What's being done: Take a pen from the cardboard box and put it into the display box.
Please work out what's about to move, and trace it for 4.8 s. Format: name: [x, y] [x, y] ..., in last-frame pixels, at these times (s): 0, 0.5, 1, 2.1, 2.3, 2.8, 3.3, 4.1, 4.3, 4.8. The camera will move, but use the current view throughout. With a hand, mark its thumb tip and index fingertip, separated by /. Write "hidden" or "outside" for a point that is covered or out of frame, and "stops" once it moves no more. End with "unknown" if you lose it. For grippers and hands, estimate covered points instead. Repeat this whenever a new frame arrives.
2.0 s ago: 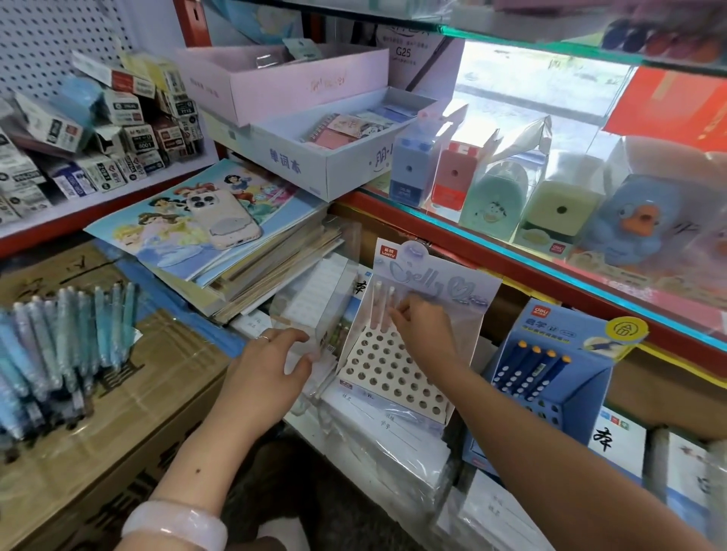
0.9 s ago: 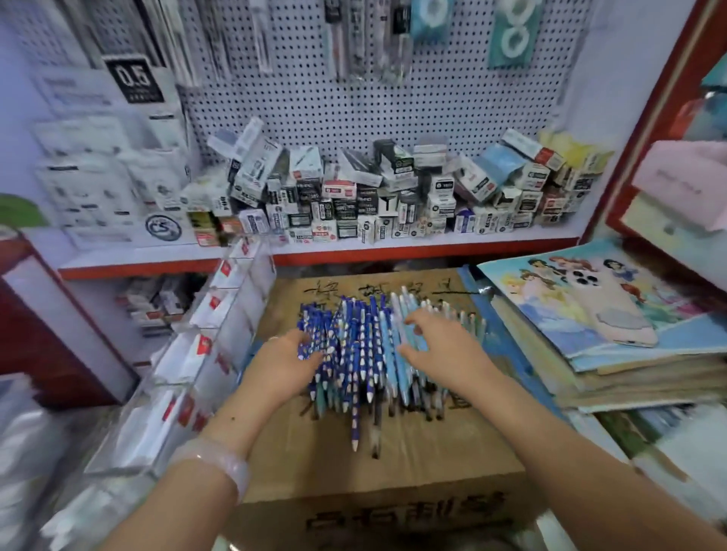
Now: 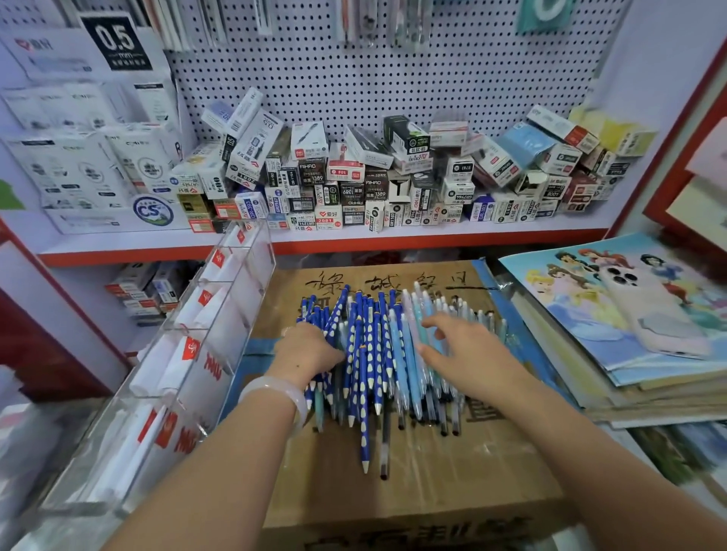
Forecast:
bunch of blue spotted pens: [318, 335] [307, 335] [287, 340] outside outside outside outside outside outside outside
teal gel pen: hidden hidden [270, 404] outside outside outside outside outside outside outside
left hand: [335, 346]/[317, 355] [314, 353]/[292, 346] [307, 338]/[303, 342] outside outside outside outside unknown
right hand: [411, 340]/[414, 313] [420, 339]/[422, 316] [426, 335]/[424, 314] outside unknown

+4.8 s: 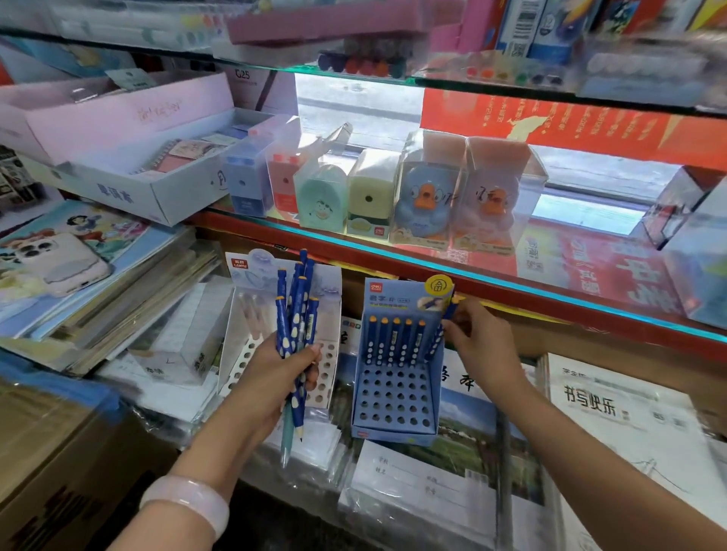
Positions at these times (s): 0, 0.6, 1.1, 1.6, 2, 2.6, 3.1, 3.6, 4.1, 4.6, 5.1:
bunch of blue spotted pens: [295, 341] [293, 344] [298, 345] [298, 346] [290, 350] [285, 349] [285, 348] [298, 358] [289, 352] [289, 356] [298, 360]
blue spotted pen: [442, 329] [434, 343] [430, 343] stops
blue spotted pen: hidden hidden hidden [313, 346] [352, 318] [373, 344] [368, 349] stops
blue spotted pen: hidden hidden hidden hidden hidden hidden hidden [323, 312] [398, 325] [382, 350] [380, 351]
teal gel pen: [287, 434] [283, 438] [287, 440] [283, 449] [277, 447] [277, 446] [274, 449] [271, 459] [273, 452] [272, 456] [273, 460]
left hand: [316, 347]/[318, 340] [314, 350]/[311, 345] [319, 351]/[319, 348] [318, 353]/[325, 340] [311, 352]/[316, 346] [305, 352]/[311, 349] [307, 354]/[312, 349] [319, 367]/[324, 357] [311, 360]/[319, 356] [312, 361]/[318, 358] [321, 370]/[329, 364]
right hand: [444, 318]/[451, 317] [434, 335]/[446, 343] [425, 325]/[432, 317] [313, 321]/[317, 333] [374, 282]/[369, 292] [376, 330]/[382, 336] [376, 328]/[383, 332] [329, 288]/[327, 301] [401, 309]/[406, 310] [383, 339]/[391, 340] [347, 291]/[337, 297]

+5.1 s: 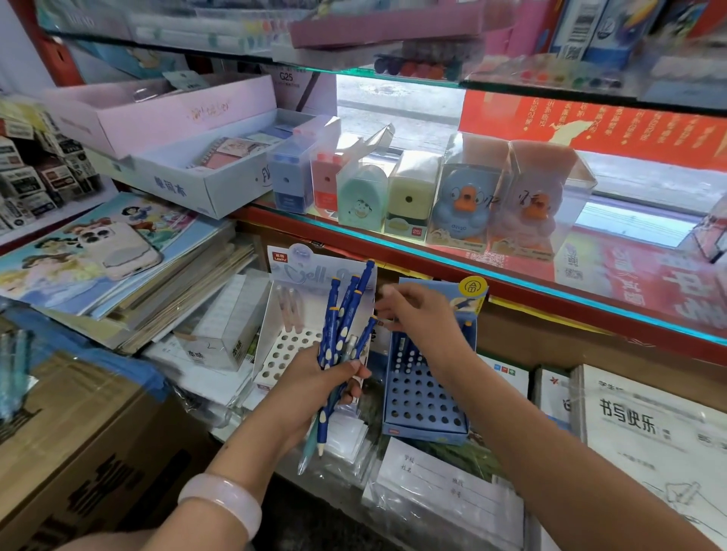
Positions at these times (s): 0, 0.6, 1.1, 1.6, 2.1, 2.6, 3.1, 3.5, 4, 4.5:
bunch of blue spotted pens: [335, 352] [329, 353] [321, 352] [322, 352] [329, 355] [315, 351] [316, 351] [321, 352] [315, 351] [227, 354]
blue spotted pen: [357, 301] [428, 267] [430, 338] [424, 350] [424, 350] [425, 350] [425, 350] hidden hidden hidden
blue spotted pen: hidden hidden [344, 335] [344, 333] [351, 343] [448, 322] [439, 352] [435, 351] hidden hidden
teal gel pen: [309, 445] [306, 448] [305, 448] [309, 448] [325, 432] [311, 429] [316, 428] [330, 406] [326, 397] [312, 302]
left hand: [357, 363]/[365, 358] [350, 359]/[359, 354] [341, 356]/[350, 350] [342, 353]/[351, 349] [354, 359]/[363, 342] [336, 353]/[343, 346] [340, 352]/[345, 345] [347, 355]/[351, 341] [341, 353]/[347, 332] [247, 351]/[252, 337]
right hand: [384, 288]/[374, 294] [451, 241]/[440, 242] [436, 326]/[434, 324] [425, 342]/[430, 339] [347, 334]/[351, 348] [457, 302]/[450, 307] [445, 343]/[444, 348] [423, 337]/[432, 334] [333, 332]/[331, 343] [326, 275]/[325, 276]

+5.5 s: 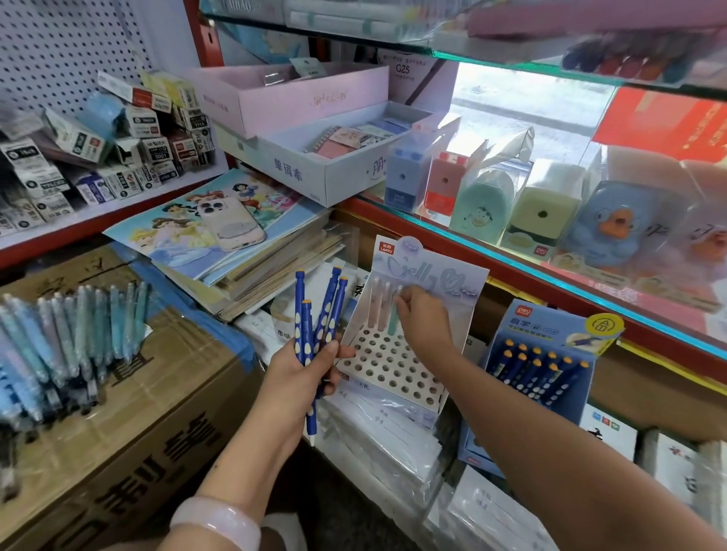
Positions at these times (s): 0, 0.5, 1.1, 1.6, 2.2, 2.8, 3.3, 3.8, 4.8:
bunch of blue spotted pens: [315, 343] [343, 345] [382, 364] [386, 366] [399, 369] [431, 381] [452, 368] [478, 377] hidden
blue spotted pen: [336, 309] [376, 311] [573, 374] [571, 382] [559, 392] hidden hidden hidden hidden
blue spotted pen: hidden hidden [414, 333] [418, 333] [435, 336] [480, 349] [613, 392] [570, 397] hidden
left hand: [335, 343]/[340, 335] [366, 340]/[377, 330] [407, 358]/[414, 363] [407, 359]/[417, 359] [423, 364]/[423, 362] [460, 372]/[474, 388] [475, 362]/[470, 375] [491, 381]/[493, 385] [439, 361]/[455, 360]
right hand: [399, 297]/[396, 305] [378, 311]/[373, 316] [579, 359]/[585, 358] [573, 369]/[582, 369] [561, 373]/[564, 393] [488, 338]/[478, 346] [628, 367]/[640, 373] [576, 384]/[579, 385] [544, 342]/[536, 347]

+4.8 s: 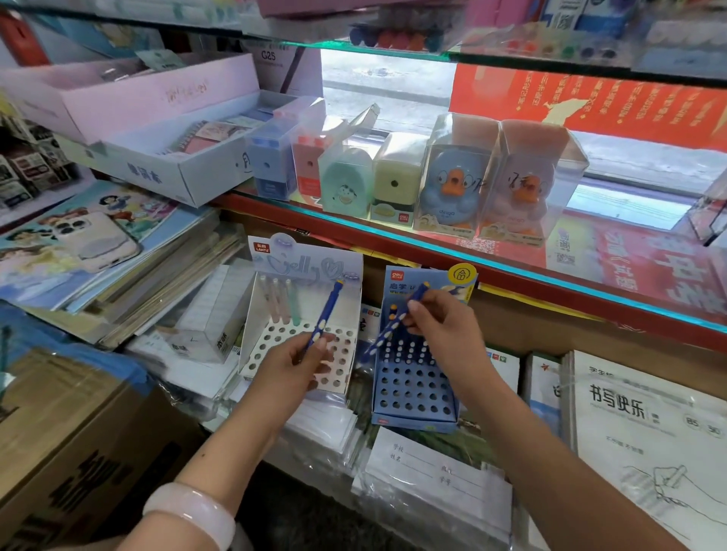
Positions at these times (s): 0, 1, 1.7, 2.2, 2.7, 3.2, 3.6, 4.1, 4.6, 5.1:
blue spotted pen: [395, 320] [390, 340] [389, 344] [389, 346] [389, 346] [389, 346] hidden hidden hidden hidden
blue spotted pen: [323, 320] [325, 330] [345, 330] [422, 320] [401, 347] [401, 349] hidden hidden hidden hidden
left hand: [322, 337]/[337, 333] [316, 352]/[323, 350] [336, 362]/[333, 355] [324, 373]/[325, 339] [329, 369]/[329, 326] [324, 367]/[324, 326] [248, 298]/[243, 259] outside outside outside
right hand: [412, 299]/[405, 305] [386, 322]/[393, 328] [350, 319]/[345, 330] [427, 305]/[428, 309] [398, 323]/[404, 325] [401, 341]/[411, 337] [274, 272]/[280, 235] outside outside outside

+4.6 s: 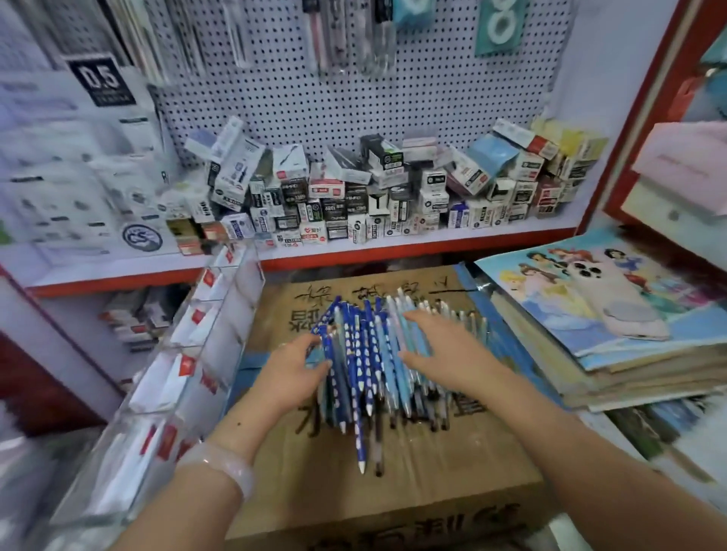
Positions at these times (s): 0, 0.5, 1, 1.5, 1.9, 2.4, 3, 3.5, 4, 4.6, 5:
bunch of blue and pastel pens: [344, 369] [342, 373] [328, 374] [311, 374] [324, 360] [375, 360] [694, 413] outside outside outside outside
blue spotted pen: hidden hidden hidden hidden hidden [430, 397] outside hidden hidden hidden hidden
left hand: [329, 361]/[321, 335] [363, 358]/[321, 354] [341, 355]/[324, 363] [327, 357]/[320, 368] [328, 330]/[336, 338] [387, 323]/[395, 334] outside outside outside outside outside
right hand: [393, 349]/[398, 305] [406, 334]/[412, 294] [411, 340]/[409, 308] [414, 337]/[412, 308] [358, 347]/[359, 367] [421, 394]/[414, 401] outside unknown

